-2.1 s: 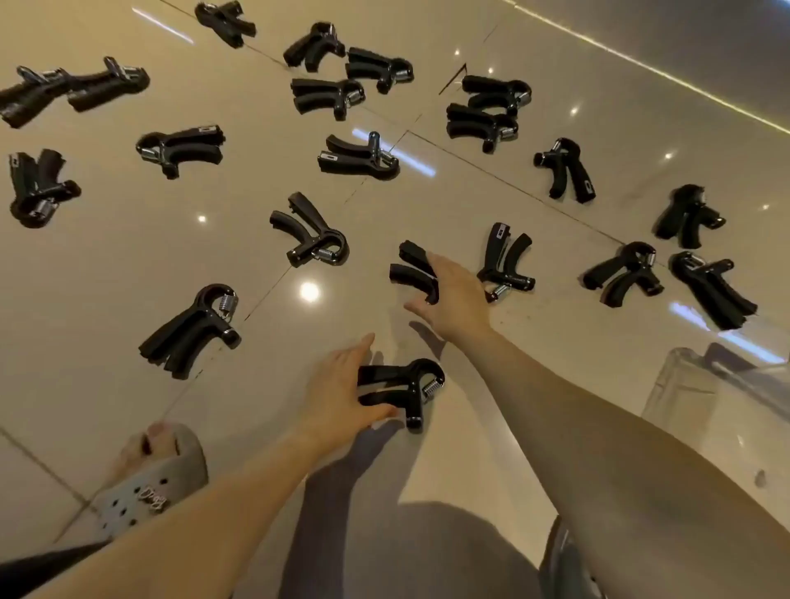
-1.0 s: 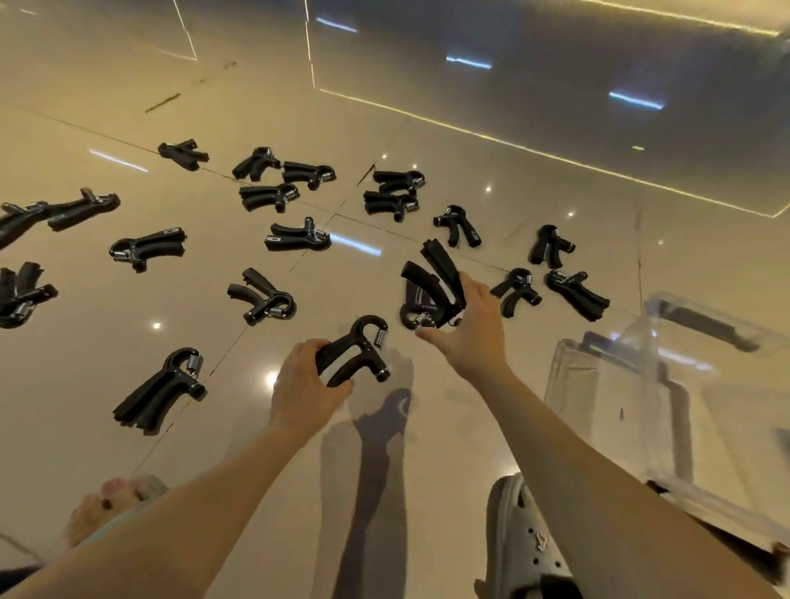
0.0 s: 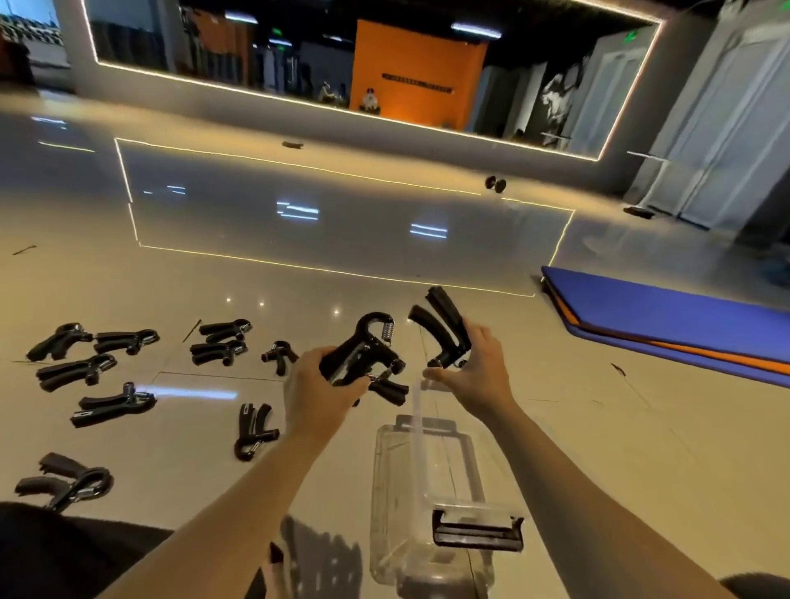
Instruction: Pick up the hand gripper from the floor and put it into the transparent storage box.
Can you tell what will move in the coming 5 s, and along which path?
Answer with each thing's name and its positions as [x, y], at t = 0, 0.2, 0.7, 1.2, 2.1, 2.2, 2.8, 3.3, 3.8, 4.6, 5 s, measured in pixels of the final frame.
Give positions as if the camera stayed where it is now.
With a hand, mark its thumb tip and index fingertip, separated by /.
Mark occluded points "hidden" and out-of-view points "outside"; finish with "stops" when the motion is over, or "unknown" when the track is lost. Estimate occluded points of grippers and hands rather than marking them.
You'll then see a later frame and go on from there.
black hand gripper: [443, 331] [465, 362] [458, 418] [438, 431] [449, 434] stops
black hand gripper: [365, 351] [374, 362] [398, 390] [405, 381] [427, 368] [434, 359] [464, 373] [459, 376] [457, 409] [435, 478] [439, 479]
left hand: [368, 379]/[342, 353] [384, 385]/[361, 366] [405, 406]/[383, 387] [409, 396]/[395, 377] [431, 382]/[417, 361] [440, 374]/[423, 354] [454, 348]/[444, 342] [441, 365]/[440, 367] [438, 398]/[421, 375] [440, 429]/[421, 389] [442, 429]/[423, 389]
right hand: [421, 369]/[453, 319] [446, 399]/[473, 353] [450, 454]/[461, 414] [444, 455]/[439, 424] [452, 411]/[468, 388] [464, 374]/[475, 369] [481, 360]/[478, 362] [456, 384]/[468, 357] [456, 424]/[467, 389] [443, 492]/[438, 448] [448, 490]/[446, 452]

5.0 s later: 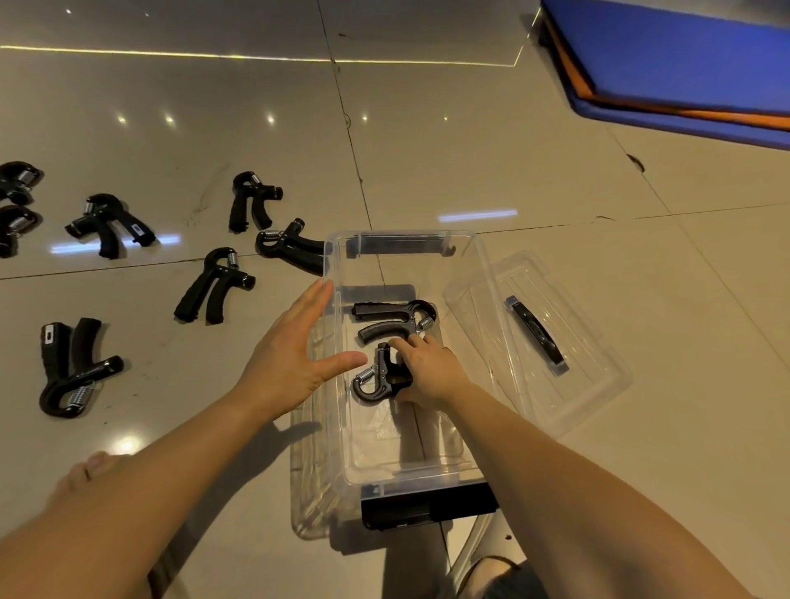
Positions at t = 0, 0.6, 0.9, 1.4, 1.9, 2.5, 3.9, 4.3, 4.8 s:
black hand gripper: [75, 368] [75, 368] [75, 368] [75, 368] [75, 368] [82, 353] [82, 214] outside outside
black hand gripper: [215, 284] [215, 284] [215, 284] [215, 284] [215, 284] [209, 265] [212, 230] [225, 121] [292, 111]
left hand: [364, 356]/[329, 276] [364, 356]/[329, 276] [341, 337]/[312, 249] outside [39, 352]/outside [126, 358]/[57, 331] [134, 263]/[70, 195] [117, 157]/outside [172, 139]/outside
right hand: [397, 396]/[393, 341] [401, 380]/[409, 320] [410, 301]/[425, 246] [139, 168]/[148, 76] [158, 299]/[186, 254] [191, 303]/[212, 254] [210, 290]/[224, 172] [236, 226]/[240, 29] [248, 204]/outside

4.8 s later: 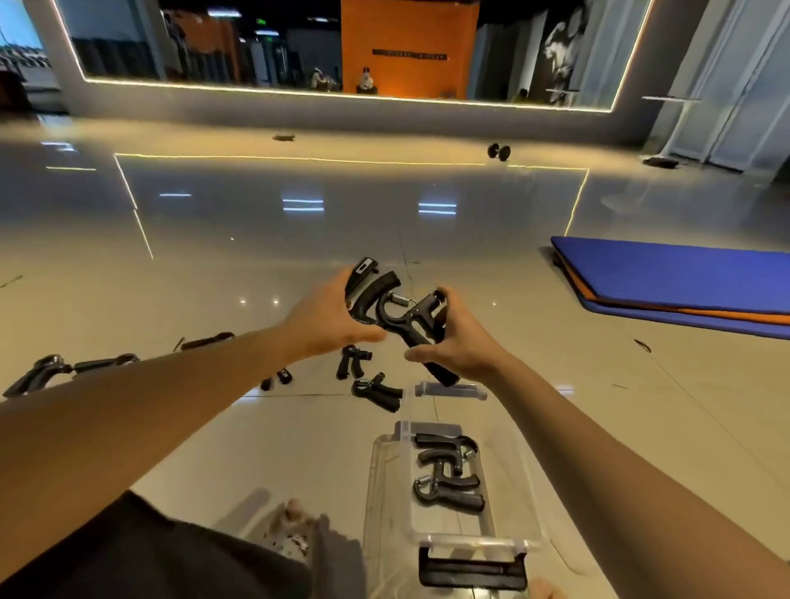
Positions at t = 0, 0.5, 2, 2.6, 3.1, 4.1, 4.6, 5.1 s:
black hand gripper: [369, 294] [421, 379] [421, 408] [420, 408] [419, 411] [424, 421] stops
black hand gripper: [417, 327] [461, 406] [455, 463] [458, 460] [449, 488] [451, 515] [448, 519] [449, 523]
left hand: [387, 334]/[367, 271] [437, 416]/[426, 358] [432, 440]/[419, 381] [431, 441]/[421, 383] [430, 442]/[418, 385] [431, 455]/[426, 391] stops
right hand: [404, 352]/[430, 287] [464, 387]/[467, 376] [462, 449]/[465, 448] [460, 443]/[464, 445] [465, 491]/[466, 493] [473, 503]/[472, 511] [472, 513]/[455, 508] [455, 524]/[435, 511]

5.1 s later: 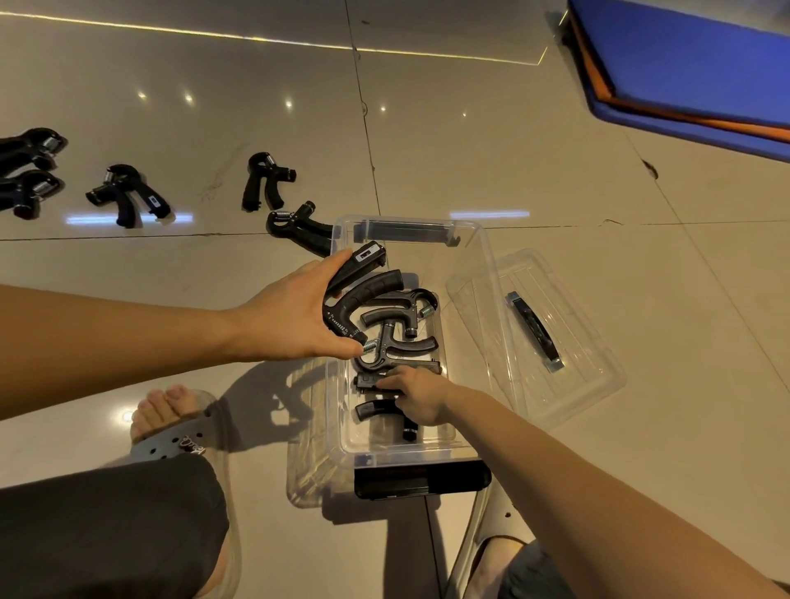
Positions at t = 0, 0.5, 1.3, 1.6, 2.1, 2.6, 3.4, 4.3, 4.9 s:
black hand gripper: [357, 294] [358, 295] [388, 288] [400, 281] [379, 293] [393, 291] [408, 332] [395, 396] [392, 395]
left hand: [365, 347]/[359, 245] [367, 350]/[365, 250] [387, 324]/[390, 247] [360, 269]/[372, 254] [382, 261]/[384, 249] [384, 260]/[401, 253] [392, 355]/[394, 311] [352, 380]/[361, 275] [352, 380]/[362, 279]
right hand: [402, 400]/[379, 381] [428, 381]/[401, 370] [421, 272]/[413, 257] [444, 265]/[433, 264] [372, 303]/[380, 261] [393, 287]/[387, 286] [404, 363]/[411, 301] [400, 408]/[392, 368] [396, 409]/[397, 372]

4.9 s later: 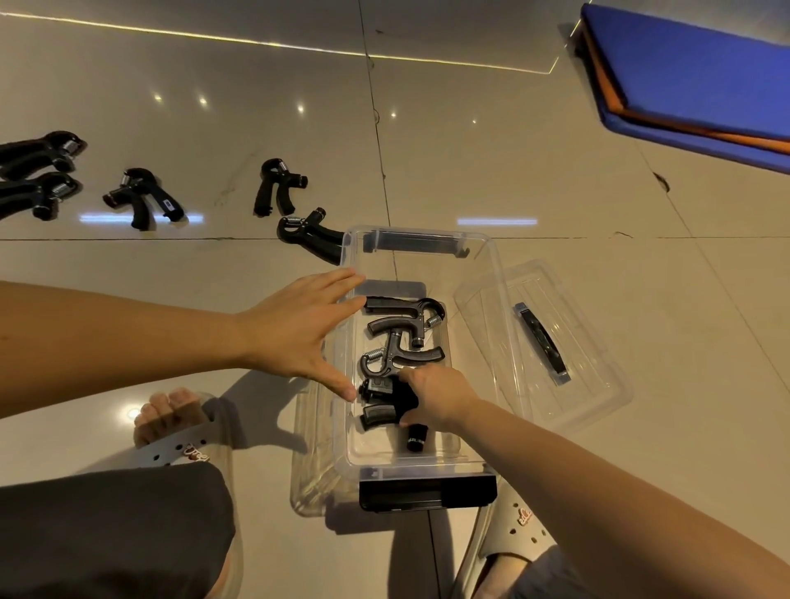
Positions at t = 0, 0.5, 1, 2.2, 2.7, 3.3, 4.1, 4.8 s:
black hand gripper: [278, 186] [278, 186] [278, 186] [272, 177] [270, 197] [234, 214] [190, 143] [386, 115]
black hand gripper: [309, 233] [309, 233] [309, 233] [295, 223] [303, 228] [293, 260] [241, 238] [447, 281]
left hand: [358, 390]/[371, 288] [355, 387]/[371, 286] [146, 283]/[183, 225] [269, 207]/[272, 163] [260, 221]/[284, 180] [234, 230]/[221, 210] [194, 179]/[170, 140] [372, 149]/[351, 88]
right hand: [401, 417]/[403, 381] [408, 359]/[413, 345] [374, 207]/[369, 209] [299, 246]/[307, 212] [292, 249]/[321, 231] [288, 269]/[316, 257] [246, 257]/[271, 216] [427, 300]/[437, 245]

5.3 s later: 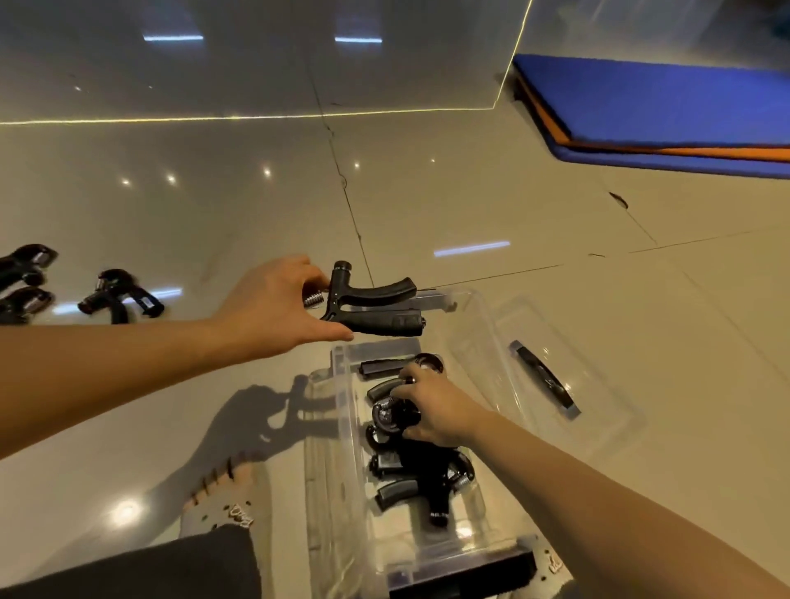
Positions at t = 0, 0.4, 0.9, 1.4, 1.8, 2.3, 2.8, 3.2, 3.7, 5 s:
black hand gripper: [363, 304] [357, 308] [369, 311] [368, 302] [379, 309] [397, 323] [395, 281] [393, 329] [415, 343] [397, 373]
left hand: [357, 330]/[334, 286] [352, 329]/[332, 288] [361, 332]/[344, 293] [362, 324]/[343, 285] [375, 329]/[361, 288] [381, 331]/[401, 267] [361, 278]/[373, 272] [372, 306]/[385, 313] [372, 358]/[369, 285] [359, 401]/[360, 291]
right hand: [402, 434]/[392, 392] [404, 436]/[383, 400] [402, 440]/[381, 396] [410, 420]/[400, 358] [410, 288]/[413, 256] [425, 286]/[422, 294] [429, 299]/[435, 293] [393, 350]/[397, 295] [410, 363]/[418, 319] [398, 377]/[403, 351]

